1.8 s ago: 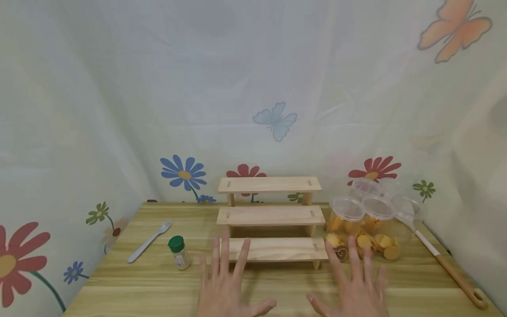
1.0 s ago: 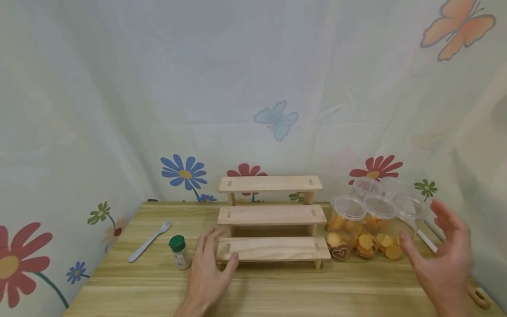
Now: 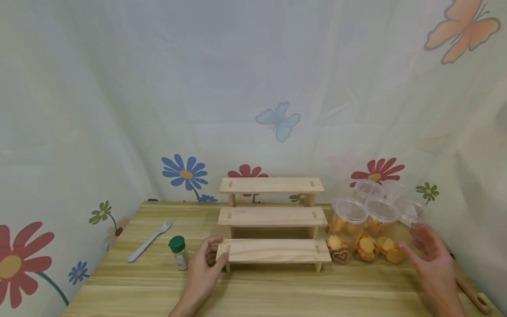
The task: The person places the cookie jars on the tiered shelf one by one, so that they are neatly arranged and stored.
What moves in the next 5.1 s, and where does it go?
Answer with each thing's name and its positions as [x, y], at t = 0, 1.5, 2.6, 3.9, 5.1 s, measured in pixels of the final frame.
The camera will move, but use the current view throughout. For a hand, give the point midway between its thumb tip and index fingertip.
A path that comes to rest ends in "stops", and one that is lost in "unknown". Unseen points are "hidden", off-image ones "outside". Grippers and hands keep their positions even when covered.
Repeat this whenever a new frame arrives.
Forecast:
clear jar with round yellow biscuits: [400, 232] [409, 225] [426, 169] [295, 152] [236, 158]
right hand: [398, 229] [395, 234] [412, 181] [288, 164] [234, 166]

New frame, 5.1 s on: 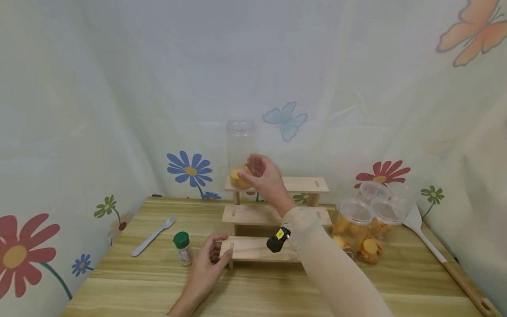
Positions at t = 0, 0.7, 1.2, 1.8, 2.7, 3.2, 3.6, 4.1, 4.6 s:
right hand: [240, 164] [243, 164] [262, 159] [310, 163] [393, 199] [380, 224] [369, 231] [367, 235] [365, 237]

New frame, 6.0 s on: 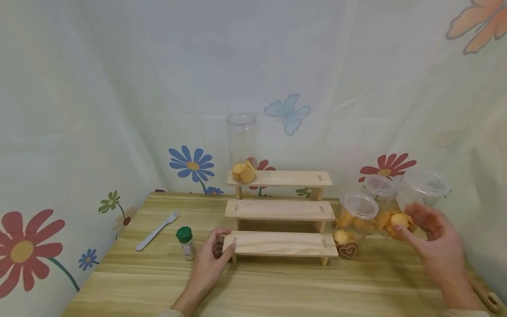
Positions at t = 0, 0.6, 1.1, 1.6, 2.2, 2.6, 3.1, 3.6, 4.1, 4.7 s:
clear jar with piled golden cookies: [409, 207] [422, 171] [378, 147] [327, 141] [290, 143] [283, 150] stops
right hand: [394, 212] [400, 182] [360, 158] [314, 152] [283, 153] [278, 157] [278, 159] [293, 150] [332, 157] [363, 187]

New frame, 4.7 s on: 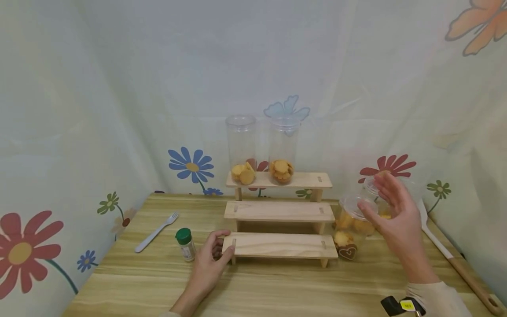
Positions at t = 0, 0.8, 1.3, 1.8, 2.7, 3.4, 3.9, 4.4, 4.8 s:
clear jar with a brown heart cookie: [353, 228] [353, 228] [353, 228] [352, 227] [362, 212] [357, 172] [334, 152] [320, 149] [319, 150]
right hand: [362, 188] [351, 224] [346, 232] [343, 235] [351, 227] [345, 184] [325, 164] [313, 161] [312, 162]

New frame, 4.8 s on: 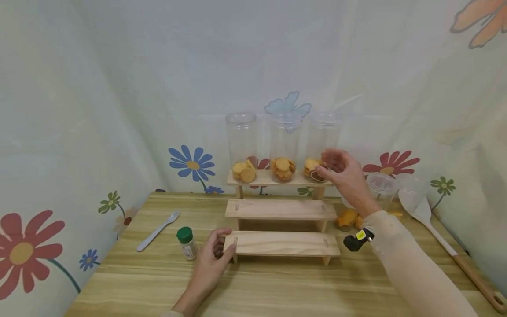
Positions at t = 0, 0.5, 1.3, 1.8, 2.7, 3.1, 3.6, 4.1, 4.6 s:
right hand: [313, 160] [314, 162] [333, 157] [372, 161] [420, 180] [412, 192] [399, 201] [393, 207] [391, 208]

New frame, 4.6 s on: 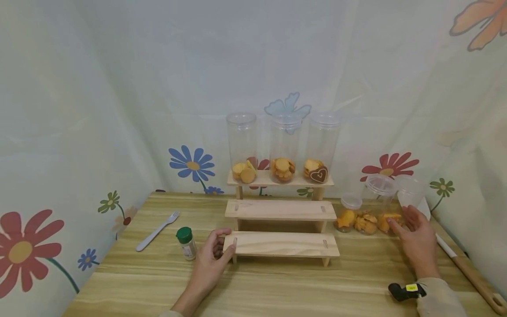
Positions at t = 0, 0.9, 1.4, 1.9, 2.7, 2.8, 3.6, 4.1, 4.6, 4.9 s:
clear jar with orange crackers: [400, 206] [418, 194] [436, 179] [423, 173] [328, 166] [314, 169] [250, 181] [242, 184] stops
right hand: [391, 209] [406, 202] [421, 188] [405, 181] [319, 175] [308, 175] [245, 187] [238, 189] stops

